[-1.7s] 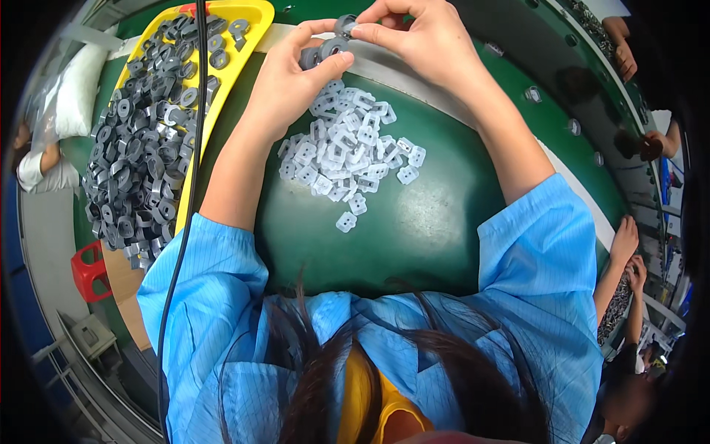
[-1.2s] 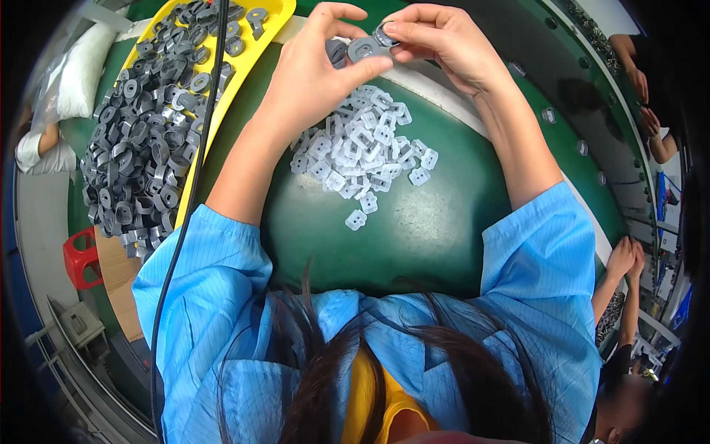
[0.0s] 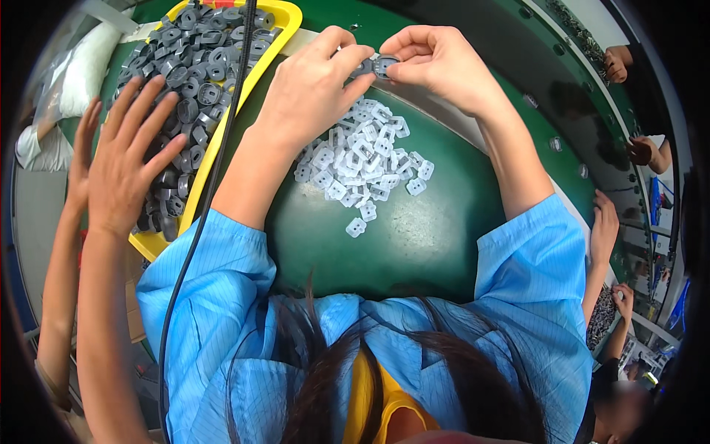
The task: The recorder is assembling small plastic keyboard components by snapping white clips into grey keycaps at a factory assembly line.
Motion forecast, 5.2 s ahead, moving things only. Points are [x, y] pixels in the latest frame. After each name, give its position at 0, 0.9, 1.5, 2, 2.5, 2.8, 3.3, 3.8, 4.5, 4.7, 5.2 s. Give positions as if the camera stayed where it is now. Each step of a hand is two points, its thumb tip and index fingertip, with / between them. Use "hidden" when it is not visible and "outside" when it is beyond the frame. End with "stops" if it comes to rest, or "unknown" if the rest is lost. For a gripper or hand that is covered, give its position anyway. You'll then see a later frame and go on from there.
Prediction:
grey keycap: [385, 67] [418, 44] [455, 54] stops
grey keycap: [361, 69] [344, 51] [367, 50] [367, 59] [363, 59] [366, 59] [380, 68] [366, 61] [400, 68] [405, 65] [501, 85]
grey keycap: hidden [316, 67] [340, 61] [338, 71] [336, 74] [340, 74] [345, 84] [349, 84] [355, 82] [346, 71] [326, 56]
white plastic clip: hidden hidden hidden [413, 102] [370, 58] [364, 64] [378, 74] [370, 66] hidden hidden hidden
left hand: [369, 75]/[366, 53] [347, 66]/[333, 43] [378, 68]/[364, 47] [372, 77]/[359, 51] [374, 77]/[355, 51] [379, 77]/[360, 53] [384, 90]/[380, 60] [380, 78]/[370, 52] [395, 89]/[397, 56] [362, 84]/[364, 53] [346, 55]/[347, 46]
right hand: [391, 69]/[385, 57] [415, 43]/[418, 37] [412, 134]/[412, 114] [411, 107]/[406, 99] [380, 56]/[377, 56] [372, 65]/[375, 62] [387, 71]/[384, 71] [376, 64]/[379, 63] [388, 73]/[384, 65] [398, 66]/[394, 61] [399, 109]/[379, 96]

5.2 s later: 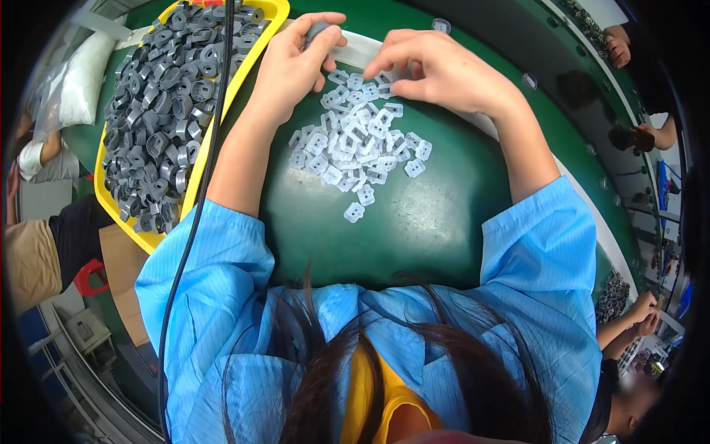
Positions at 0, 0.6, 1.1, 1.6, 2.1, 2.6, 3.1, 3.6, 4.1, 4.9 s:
grey keycap: [318, 33] [328, 47] [332, 33] [368, 40] [369, 40] [384, 56] [398, 37] hidden hidden [495, 57]
grey keycap: hidden hidden [325, 75] [334, 56] [336, 59] [346, 67] [342, 62] [353, 53] [318, 26] [373, 53]
white plastic clip: [384, 79] [394, 84] [391, 37] [385, 25] [368, 41] [384, 57] [398, 37] hidden hidden hidden
white plastic clip: hidden hidden [389, 77] [389, 77] [389, 77] [389, 77] [389, 77] [389, 77] [388, 34] [375, 52]
left hand: [339, 31]/[341, 21] [354, 47]/[351, 29] [348, 39]/[342, 19] [370, 56]/[356, 23] [371, 60]/[364, 10] [384, 72]/[386, 43] [373, 70]/[380, 13] [362, 66]/[335, 29] [327, 27]/[331, 12] [387, 68]/[379, 34]
right hand: [399, 86]/[377, 73] [400, 92]/[401, 81] [395, 38]/[396, 35] [397, 24]/[389, 25] [376, 44]/[378, 36] [394, 59]/[388, 49] [401, 41]/[398, 25] [413, 52]/[418, 39] [390, 34]/[393, 38] [375, 47]/[379, 39]

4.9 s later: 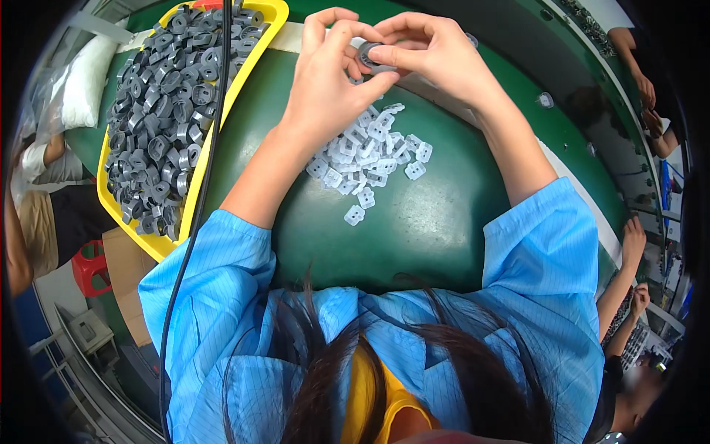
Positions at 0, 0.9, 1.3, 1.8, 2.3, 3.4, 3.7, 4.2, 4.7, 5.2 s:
grey keycap: [372, 55] [376, 61] [374, 60] [373, 62] [390, 47] [473, 31] stops
grey keycap: hidden hidden hidden hidden hidden [351, 51] [360, 54] [374, 62] [382, 76] [397, 68]
white plastic clip: hidden hidden hidden hidden hidden [376, 95] [361, 55] [373, 64] [381, 76] [400, 68]
left hand: [386, 70]/[377, 36] [386, 73]/[377, 42] [383, 78]/[381, 47] [384, 76]/[376, 42] [382, 74]/[373, 31] [363, 64]/[348, 37] [375, 66]/[356, 43] [380, 76]/[376, 49] [381, 90]/[384, 61] [407, 87]/[408, 45]
right hand: [373, 49]/[377, 41] [376, 54]/[378, 55] [380, 62]/[378, 56] [379, 54]/[377, 49] [393, 47]/[398, 38] [378, 88]/[383, 82] [365, 60]/[374, 58] [377, 58]/[370, 58] [388, 74]/[382, 70] [395, 52]/[379, 43]

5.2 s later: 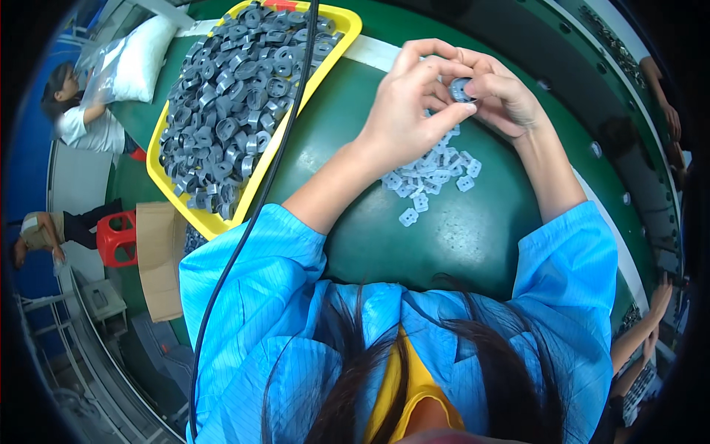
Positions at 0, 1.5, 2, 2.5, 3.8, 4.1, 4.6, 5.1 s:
grey keycap: [461, 90] [592, 138] [592, 138] [592, 138] [592, 138] hidden hidden hidden
grey keycap: hidden [352, 57] [411, 69] [430, 49] [431, 59] [433, 66] [467, 39] hidden
grey keycap: hidden hidden [392, 81] [409, 53] [409, 74] [399, 66] [439, 54] [411, 48]
grey keycap: hidden hidden hidden hidden [393, 96] [384, 89] [381, 86] [379, 84]
white plastic clip: hidden [440, 80] [434, 81] [433, 66] [432, 61] hidden hidden hidden
left hand: [466, 108]/[470, 71] [340, 64]/[334, 56] [371, 95]/[379, 73] [406, 63]/[399, 49] [421, 50]/[423, 50] [414, 43]/[418, 52] [396, 68]/[385, 62] [425, 41]/[407, 35]
right hand: [459, 75]/[445, 66] [450, 65]/[443, 58] [437, 78]/[441, 70] [437, 66]/[438, 66] [432, 55]/[424, 55] [432, 67]/[423, 64] [465, 47]/[463, 37] [504, 44]/[505, 38]

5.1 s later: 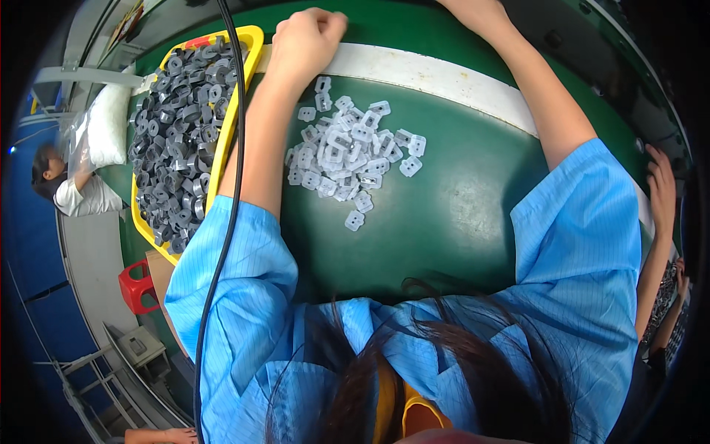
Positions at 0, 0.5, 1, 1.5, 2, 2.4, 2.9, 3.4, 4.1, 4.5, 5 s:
grey keycap: [309, 40] [279, 49] [266, 53] [271, 72] [261, 75] [301, 69] [288, 69] [288, 69] hidden hidden hidden
white plastic clip: hidden hidden hidden [349, 73] [349, 73] [349, 73] [335, 49] [345, 50] [294, 35] stops
left hand: [341, 23]/[326, 24] [263, 42]/[281, 33] [262, 44]/[270, 34] [275, 51]/[283, 41] [294, 61]/[300, 53] [323, 66]/[324, 51] [331, 58]/[326, 48] [331, 55]/[332, 43] [275, 49]/[276, 37] [284, 50]/[279, 40] [282, 48]/[281, 37]
right hand: outside [347, 86]/[328, 82] [334, 84]/[330, 76] [362, 80]/[369, 75] [333, 89]/[333, 83] [360, 51]/[353, 50] [351, 41]/[343, 45] [346, 48]/[339, 43] [339, 68]/[333, 62] [326, 103]/[312, 97] [339, 85]/[337, 82]

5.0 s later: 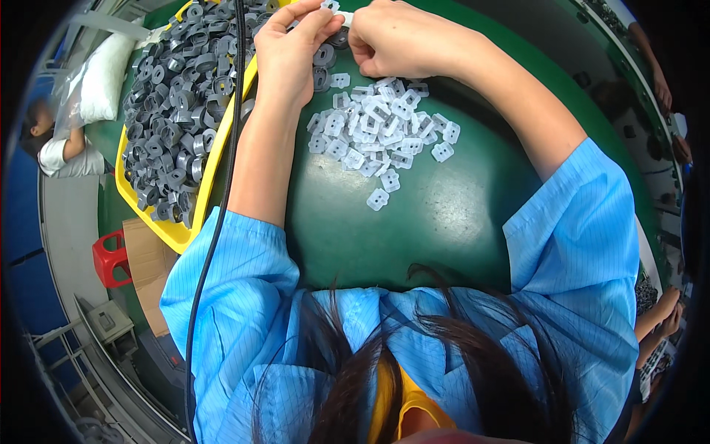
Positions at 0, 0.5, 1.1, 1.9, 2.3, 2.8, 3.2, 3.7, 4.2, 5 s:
grey keycap: hidden hidden hidden hidden [362, 26] [368, 27] [394, 34] [393, 18] hidden hidden
white plastic clip: [330, 6] [368, 15] [375, 21] [383, 27] outside [368, 26] [393, 32] [391, 18] hidden hidden
left hand: [319, 13]/[318, 4] [354, 21]/[353, 7] [369, 24]/[371, 15] [369, 16]/[378, 16] [380, 32]/[375, 9] [385, 33]/[368, 11] [400, 48]/[389, 18] [400, 43]/outside [336, 48]/[361, 27] [353, 40]/outside
right hand: [373, 62]/[370, 59] [379, 13]/[378, 21] [384, 27]/[387, 28] [384, 26]/[381, 20] [402, 5]/[398, 6] [379, 28]/[376, 28] [392, 30]/[389, 30] [395, 22]/[387, 7] [429, 1]/outside [400, 19]/[393, 19]

